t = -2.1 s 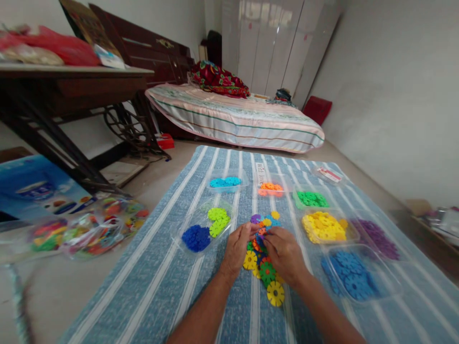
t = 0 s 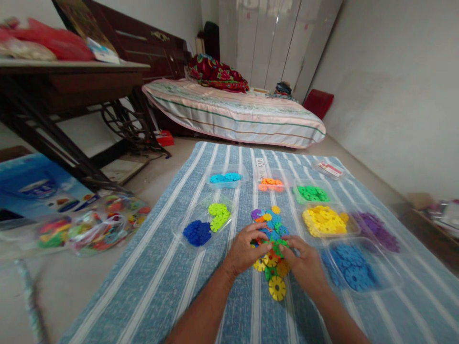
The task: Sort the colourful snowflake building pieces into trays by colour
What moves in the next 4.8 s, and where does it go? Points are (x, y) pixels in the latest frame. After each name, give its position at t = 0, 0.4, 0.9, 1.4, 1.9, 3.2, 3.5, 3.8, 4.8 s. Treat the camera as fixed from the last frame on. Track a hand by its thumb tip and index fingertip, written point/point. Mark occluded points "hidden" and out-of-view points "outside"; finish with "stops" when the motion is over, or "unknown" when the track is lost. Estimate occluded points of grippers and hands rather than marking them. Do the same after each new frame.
left hand: (270, 247)/(270, 244) (266, 250)/(267, 252) (263, 247)/(264, 250) (263, 244)/(266, 241) (262, 239)/(265, 236) (259, 234)/(264, 231) (260, 235)/(265, 232) (260, 234)/(264, 232) (258, 230)/(264, 228)
right hand: (281, 246)/(279, 253) (277, 238)/(274, 243) (298, 201)/(299, 198) (277, 216)/(276, 221) (276, 224)/(273, 224) (279, 226)/(277, 221) (271, 236)/(264, 232) (303, 239)/(296, 234) (264, 238)/(259, 236)

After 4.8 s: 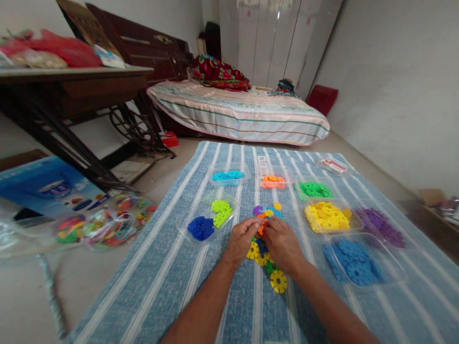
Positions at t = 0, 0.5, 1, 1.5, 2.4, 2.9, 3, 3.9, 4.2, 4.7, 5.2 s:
yellow snowflake piece: (272, 253) (272, 253) (272, 253) (272, 253) (272, 253) (280, 252) (293, 238) hidden hidden hidden hidden
golden yellow snowflake piece: (285, 262) (285, 262) (285, 262) (285, 262) (285, 262) (285, 262) (285, 262) (287, 265) (307, 244) hidden hidden
yellow snowflake piece: (278, 281) (278, 281) (278, 281) (278, 281) (278, 281) (278, 281) (278, 281) (278, 281) (278, 281) (279, 278) (288, 272)
orange snowflake piece: (263, 228) (275, 173) hidden hidden hidden hidden hidden hidden hidden hidden hidden
left hand: (259, 225)/(265, 223) (258, 224)/(263, 223) (256, 221)/(262, 219) (256, 220)/(261, 220) (260, 222)/(263, 223) (262, 223)/(264, 222) (262, 223)/(263, 223) (256, 233)/(259, 231) stops
right hand: (265, 233)/(261, 231) (279, 177)/(279, 180) (260, 248)/(258, 240) (256, 255)/(252, 251) (276, 260)/(276, 247) (282, 255)/(284, 247) (295, 242)/(299, 233) (290, 264)/(293, 271) (311, 243)/(310, 245) (277, 277)/(280, 265) (296, 259)/(296, 267)

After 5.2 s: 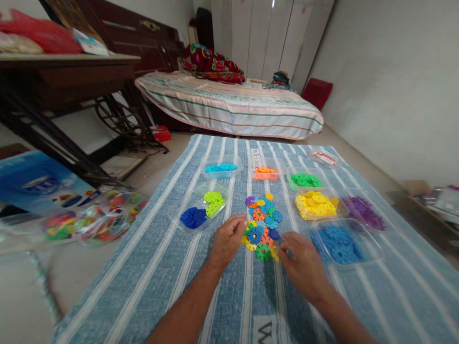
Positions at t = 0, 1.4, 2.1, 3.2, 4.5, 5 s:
orange snowflake piece: hidden (266, 246) (266, 246) (266, 246) (272, 175) hidden
right hand: (283, 244)/(283, 251) (276, 172)/(277, 173) (272, 190)/(271, 193) (291, 165)/(296, 166) (277, 180)/(280, 181) (271, 233)/(268, 231)

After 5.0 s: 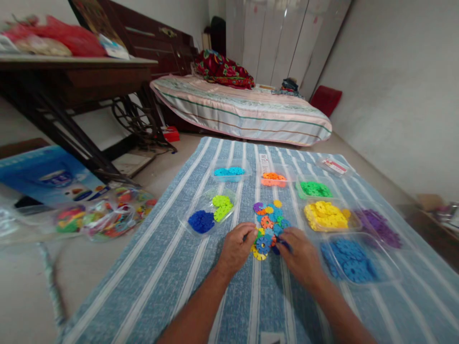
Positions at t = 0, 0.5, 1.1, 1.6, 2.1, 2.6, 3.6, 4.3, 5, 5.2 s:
clear tray of light blue pieces: (229, 173) (229, 173) (229, 173) (229, 173) (229, 173) (229, 173) (229, 173) (230, 178) (232, 183) (233, 183)
blue snowflake piece: (263, 245) (266, 245) (340, 255) hidden hidden hidden hidden hidden hidden hidden
light blue snowflake piece: hidden hidden hidden hidden hidden (269, 232) (237, 168) hidden hidden hidden
right hand: (280, 241)/(277, 239) (267, 249)/(264, 241) (327, 248)/(327, 245) (271, 246)/(268, 240) (276, 230)/(270, 230) (272, 236)/(267, 229) (248, 168)/(248, 166) (241, 185)/(239, 187) (238, 192)/(238, 190) (245, 186)/(245, 187)

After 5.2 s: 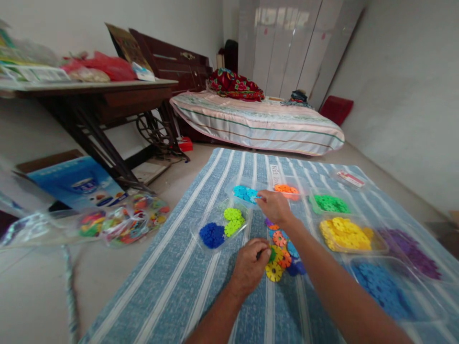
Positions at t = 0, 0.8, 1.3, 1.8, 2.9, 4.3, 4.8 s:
light blue snowflake piece: hidden (295, 246) (293, 247) (257, 189) hidden hidden hidden
light blue snowflake piece: hidden hidden hidden (296, 248) (278, 197) hidden hidden
right hand: (259, 199)/(258, 198) (301, 257)/(298, 250) (300, 253)/(294, 251) (284, 199)/(280, 198) (287, 201)/(282, 201) (310, 231)/(305, 232) (307, 249)/(305, 252)

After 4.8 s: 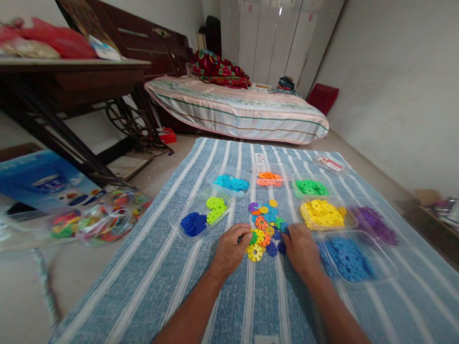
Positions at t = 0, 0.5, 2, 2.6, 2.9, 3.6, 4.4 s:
blue snowflake piece: (284, 228) (339, 231) hidden hidden hidden hidden hidden
dark blue snowflake piece: (271, 248) (271, 248) (273, 244) (226, 219) hidden hidden hidden
dark blue snowflake piece: hidden hidden (296, 287) (296, 287) (296, 287) (292, 286) (213, 220)
left hand: (250, 234)/(254, 237) (250, 235)/(255, 237) (273, 249)/(270, 255) (223, 223)/(221, 235) (194, 226)/(191, 230) (279, 290)/(275, 282) (192, 219)/(192, 226)
right hand: (286, 232)/(285, 235) (342, 242)/(341, 236) (291, 250)/(288, 249) stops

